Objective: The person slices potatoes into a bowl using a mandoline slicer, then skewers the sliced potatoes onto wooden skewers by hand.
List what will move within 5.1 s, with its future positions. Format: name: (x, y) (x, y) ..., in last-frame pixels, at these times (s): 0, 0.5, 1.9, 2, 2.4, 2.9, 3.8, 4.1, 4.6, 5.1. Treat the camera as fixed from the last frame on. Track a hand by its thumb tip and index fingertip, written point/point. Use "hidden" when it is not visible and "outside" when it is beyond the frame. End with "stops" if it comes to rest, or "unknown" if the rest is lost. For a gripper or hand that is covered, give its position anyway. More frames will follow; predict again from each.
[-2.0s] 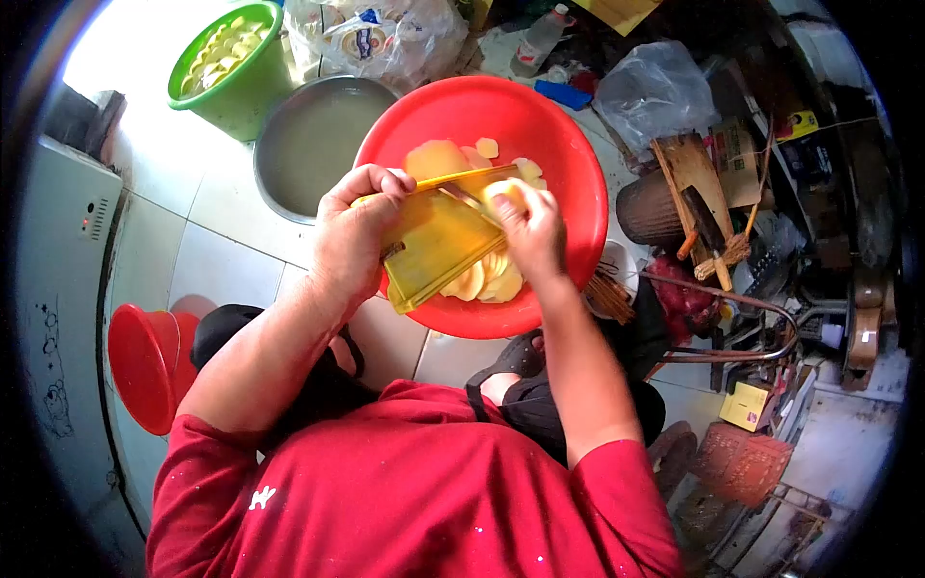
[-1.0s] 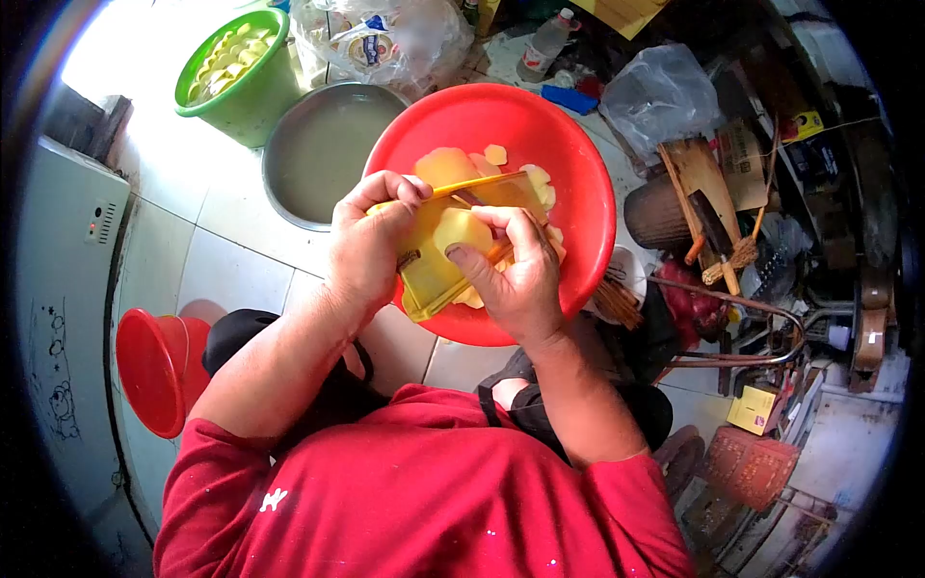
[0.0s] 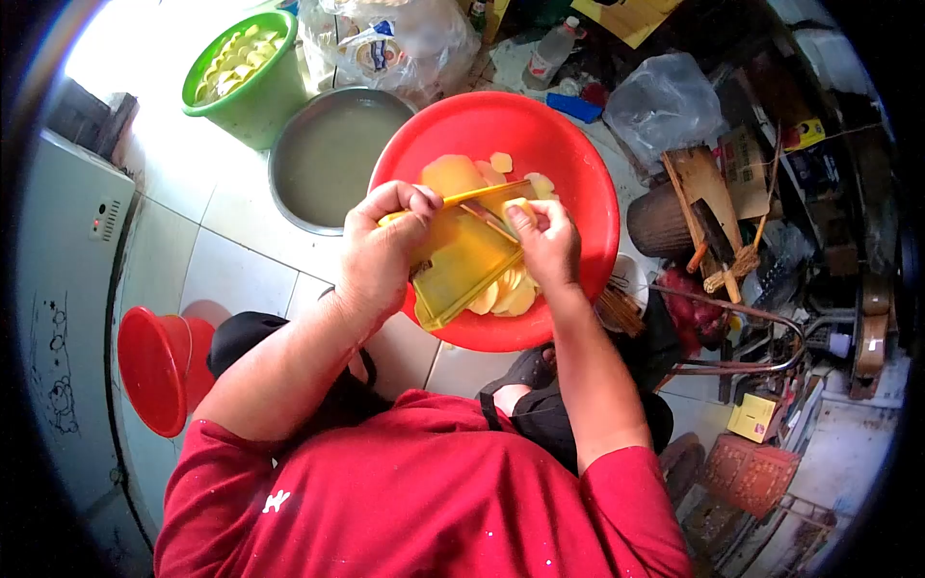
peeled potato: (519, 215) (475, 242) (478, 236) (516, 216) (514, 215) (524, 219) hidden hidden hidden hidden
right hand: (509, 210)/(523, 209) (457, 251)/(493, 236) (486, 239)/(496, 219) (516, 216)/(523, 204) (513, 212)/(520, 203) (526, 210)/(530, 205) (503, 190)/(505, 175) (494, 186)/(499, 174) (462, 188)/(461, 199) (487, 178)/(478, 174)

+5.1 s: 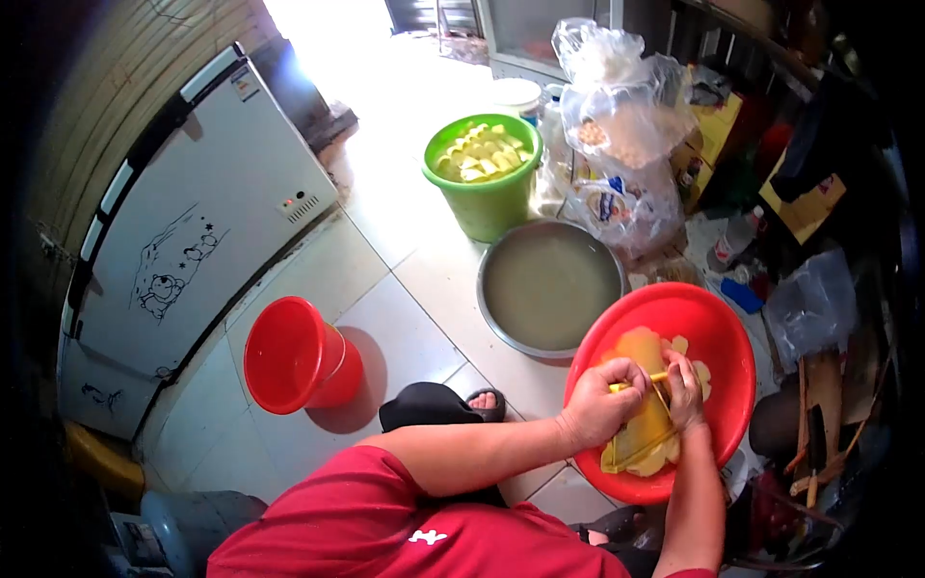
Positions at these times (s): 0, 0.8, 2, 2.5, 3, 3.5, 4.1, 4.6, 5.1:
yellow mandoline slicer: (645, 422) (639, 421) (637, 419) (651, 413) (651, 398) (647, 376) (656, 390) (650, 393) (645, 393)
peeled potato: hidden hidden hidden hidden hidden (708, 449) (704, 456) (699, 417) (693, 389)
left hand: (636, 398)/(638, 395) (636, 397)/(638, 388) (635, 392)/(634, 375) (625, 385)/(630, 370) (619, 352)/(621, 340) (607, 327)/(608, 317) (622, 351)/(627, 340) (632, 358)/(637, 346) (630, 367)/(639, 350)
right hand: (676, 364)/(666, 354) (673, 365)/(661, 355) (670, 362)/(654, 355) (709, 405)/(709, 402) (683, 457)/(688, 438) (718, 446)/(710, 434) (723, 456)/(704, 446) (703, 430)/(710, 401) (689, 398)/(707, 370)

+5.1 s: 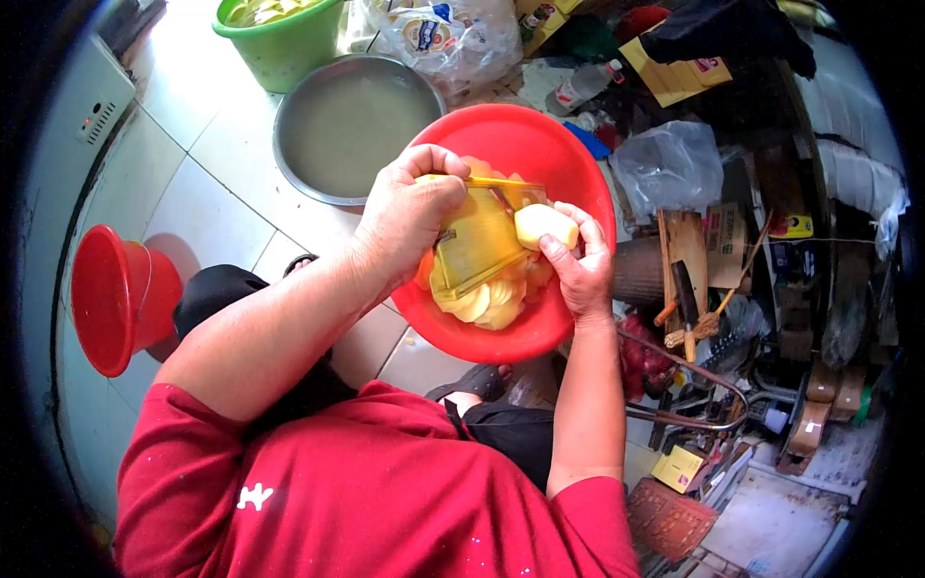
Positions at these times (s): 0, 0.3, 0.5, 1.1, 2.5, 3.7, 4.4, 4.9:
right hand: (543, 238)/(561, 205) (533, 240)/(553, 213) (523, 246)/(547, 214) (545, 211)/(558, 196) (531, 216)/(545, 205) (522, 221)/(535, 206) (533, 210)/(542, 204) (537, 227)/(540, 219)

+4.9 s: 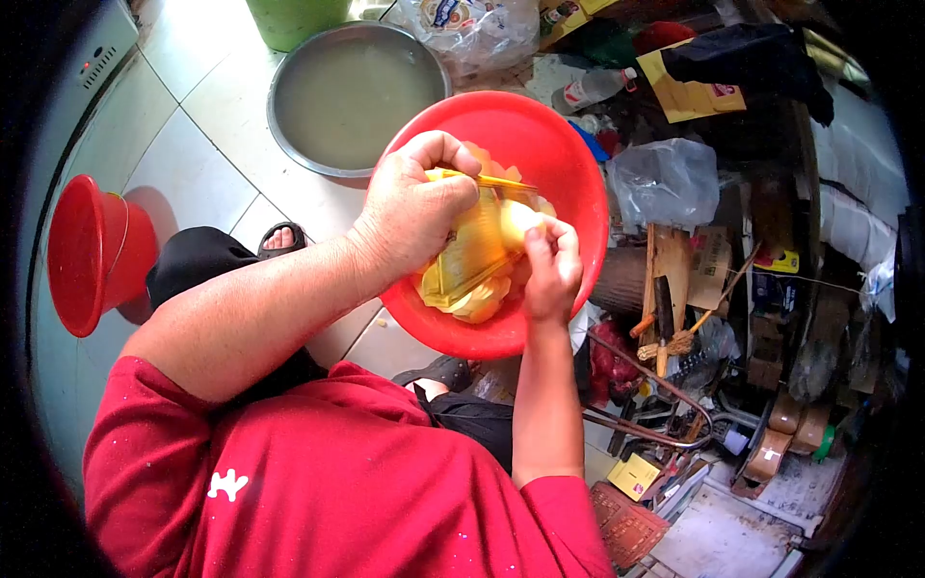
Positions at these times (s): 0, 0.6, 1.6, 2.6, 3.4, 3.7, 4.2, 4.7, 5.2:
peeled potato: (522, 224) (526, 222) (495, 236) (525, 224) (504, 228) (523, 223) (516, 227) (508, 230) (524, 238)
right hand: (533, 228)/(536, 220) (531, 225)/(534, 220) (501, 246)/(513, 229) (531, 226)/(535, 226) (506, 232)/(516, 229) (526, 222)/(528, 220) (506, 239)/(506, 235) (519, 227)/(518, 229) (536, 239)/(531, 230)

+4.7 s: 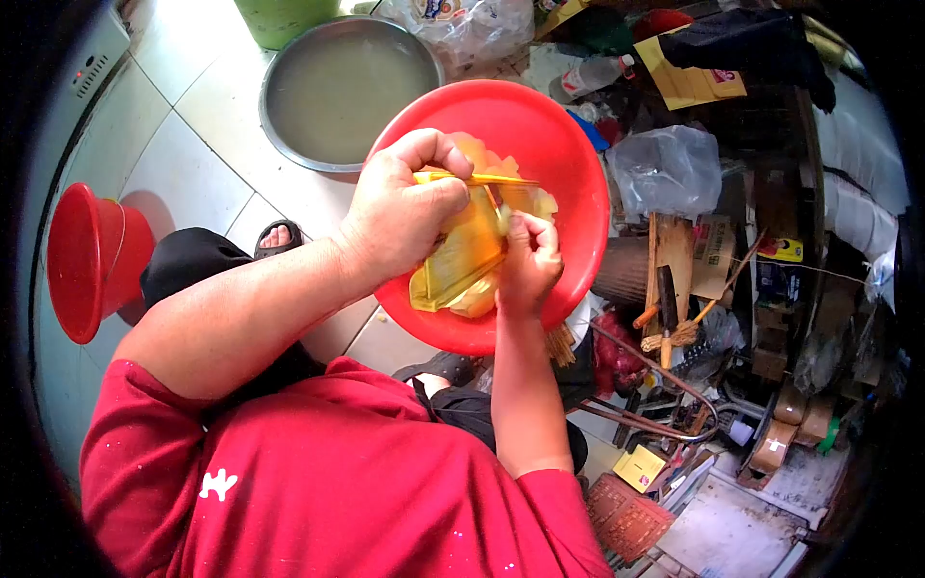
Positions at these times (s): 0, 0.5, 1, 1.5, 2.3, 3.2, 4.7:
yellow mandoline slicer: (467, 237) (469, 235) (457, 269) (472, 307) (449, 174) (655, 450) (503, 383)
peeled potato: (504, 221) (522, 229) (570, 279) (584, 354) hidden hidden hidden
left hand: (449, 196)/(463, 176) (446, 203)/(469, 177) (340, 225)/(374, 188) (312, 220)/(336, 185) (331, 63)/(382, 52) outside (407, 314)/(401, 312)
right hand: (516, 218)/(515, 219) (534, 229)/(528, 221) (571, 278)/(585, 273) (596, 359)/(590, 350) (583, 520)/(579, 515) (603, 535)/(632, 498) (474, 406)/(474, 398)

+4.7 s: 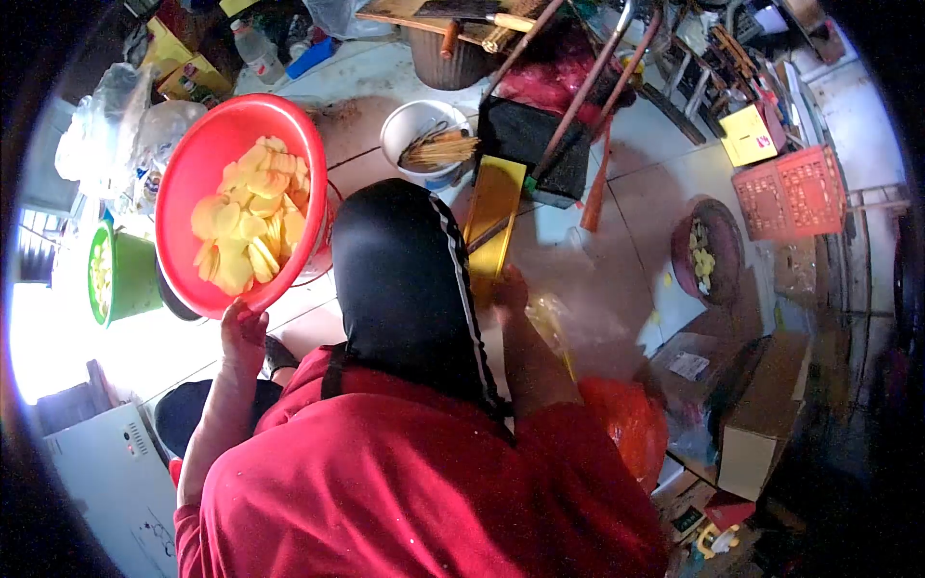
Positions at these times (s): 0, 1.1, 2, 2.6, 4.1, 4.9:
yellow mandoline slicer: (490, 228) (490, 187) stops
bundle of wooden skewers: (441, 149) (441, 149) (431, 149) (435, 156) (234, 260) (310, 183)
left hand: (246, 304)/(250, 306) (223, 311)/(237, 312) (223, 311)/(228, 307) (230, 310)/(232, 307) (210, 260)/(227, 270) (256, 181)/(246, 159)
right hand: (502, 273)/(497, 267) (534, 310)/(538, 313) (450, 161)/(455, 142) (447, 156)/(455, 149) (256, 303)/(254, 305) (291, 227)/(286, 235)

